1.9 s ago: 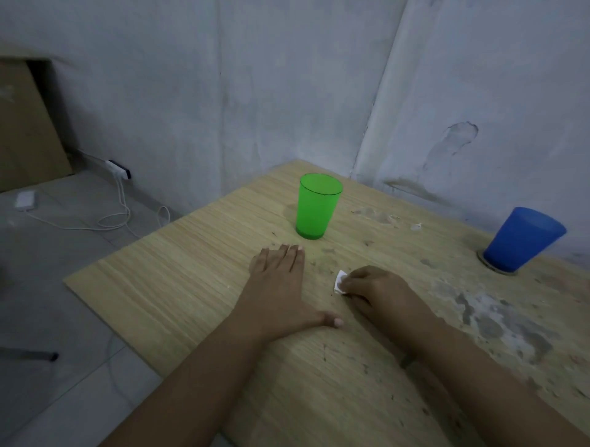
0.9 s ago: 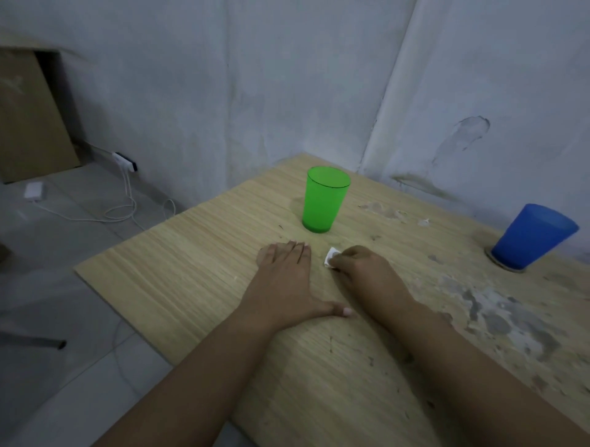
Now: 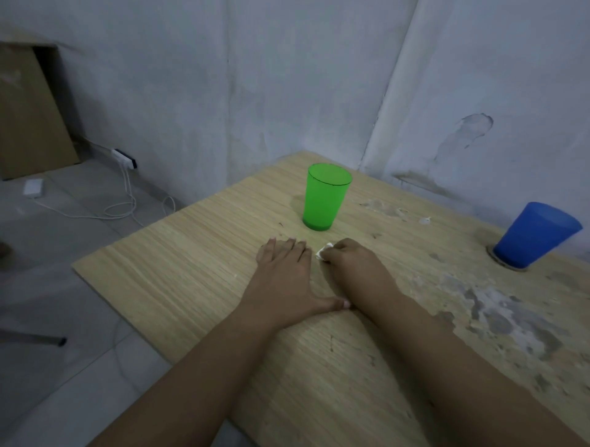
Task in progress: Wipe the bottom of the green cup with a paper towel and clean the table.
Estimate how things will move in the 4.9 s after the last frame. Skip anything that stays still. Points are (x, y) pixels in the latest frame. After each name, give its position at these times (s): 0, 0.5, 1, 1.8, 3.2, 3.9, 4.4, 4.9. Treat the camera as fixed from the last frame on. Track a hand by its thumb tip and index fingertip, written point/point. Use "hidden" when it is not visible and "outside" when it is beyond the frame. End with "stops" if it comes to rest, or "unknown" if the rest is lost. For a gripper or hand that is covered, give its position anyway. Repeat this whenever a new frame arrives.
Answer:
small white paper towel: (324, 251) (335, 236) (351, 228) (333, 249) (327, 251) (329, 246) (331, 243) (337, 262)
left hand: (349, 300)/(310, 240) (350, 300)/(310, 239) (350, 299)/(310, 240) (350, 299)/(309, 237) (319, 259)/(317, 257) (341, 288)/(305, 244) (346, 290)/(310, 234) (349, 302)/(312, 238)
right hand: (326, 264)/(317, 252) (342, 239)/(332, 235) (361, 232)/(351, 225) (340, 247)/(331, 244) (327, 252)/(319, 254) (315, 245)/(310, 241) (340, 241)/(329, 238) (346, 256)/(345, 255)

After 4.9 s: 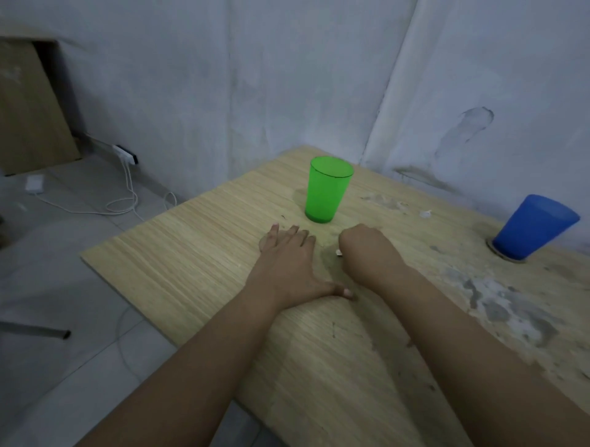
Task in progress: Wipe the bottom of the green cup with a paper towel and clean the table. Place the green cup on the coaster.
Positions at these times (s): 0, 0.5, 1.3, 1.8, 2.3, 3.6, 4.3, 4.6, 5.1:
small white paper towel: (339, 253) (369, 267) (439, 300) outside hidden hidden hidden hidden hidden
left hand: (351, 291)/(314, 230) (341, 289)/(320, 228) (432, 290)/(438, 288) outside unknown
right hand: (348, 247)/(347, 246) (324, 273)/(322, 269) (440, 304)/(439, 293) outside unknown

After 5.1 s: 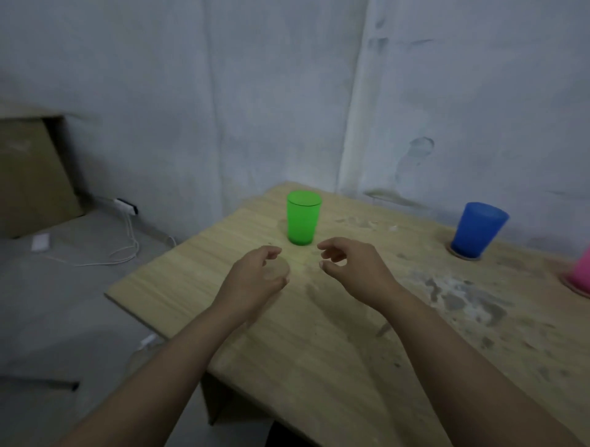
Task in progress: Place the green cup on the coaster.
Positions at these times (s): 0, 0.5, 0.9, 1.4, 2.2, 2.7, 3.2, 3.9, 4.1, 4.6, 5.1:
green plastic cup: (303, 218) (303, 218) (303, 216) (398, 219) (411, 223) (411, 223) (411, 223) (411, 223) (411, 223) (403, 207) (383, 203)
round brown coaster: (275, 269) (275, 269) (275, 269) (275, 269) (275, 269) (273, 264) (362, 229) (376, 225) stops
left hand: (287, 278)/(280, 250) (295, 269)/(285, 243) (304, 267)/(292, 243) (360, 244)/(356, 227) (333, 263)/(328, 238) (282, 272)/(266, 236) (367, 238)/(357, 208) (378, 233)/(369, 201) (379, 234)/(367, 202) (366, 223)/(364, 204) (373, 236)/(358, 214)
right hand: (321, 263)/(317, 247) (302, 233)/(324, 214) (291, 225)/(314, 210) (383, 223)/(409, 216) (365, 244)/(388, 239) (318, 252)/(319, 243) (403, 250)/(402, 247) (403, 241)/(431, 228) (393, 235)/(433, 219) (386, 212)/(411, 203) (368, 208)/(390, 200)

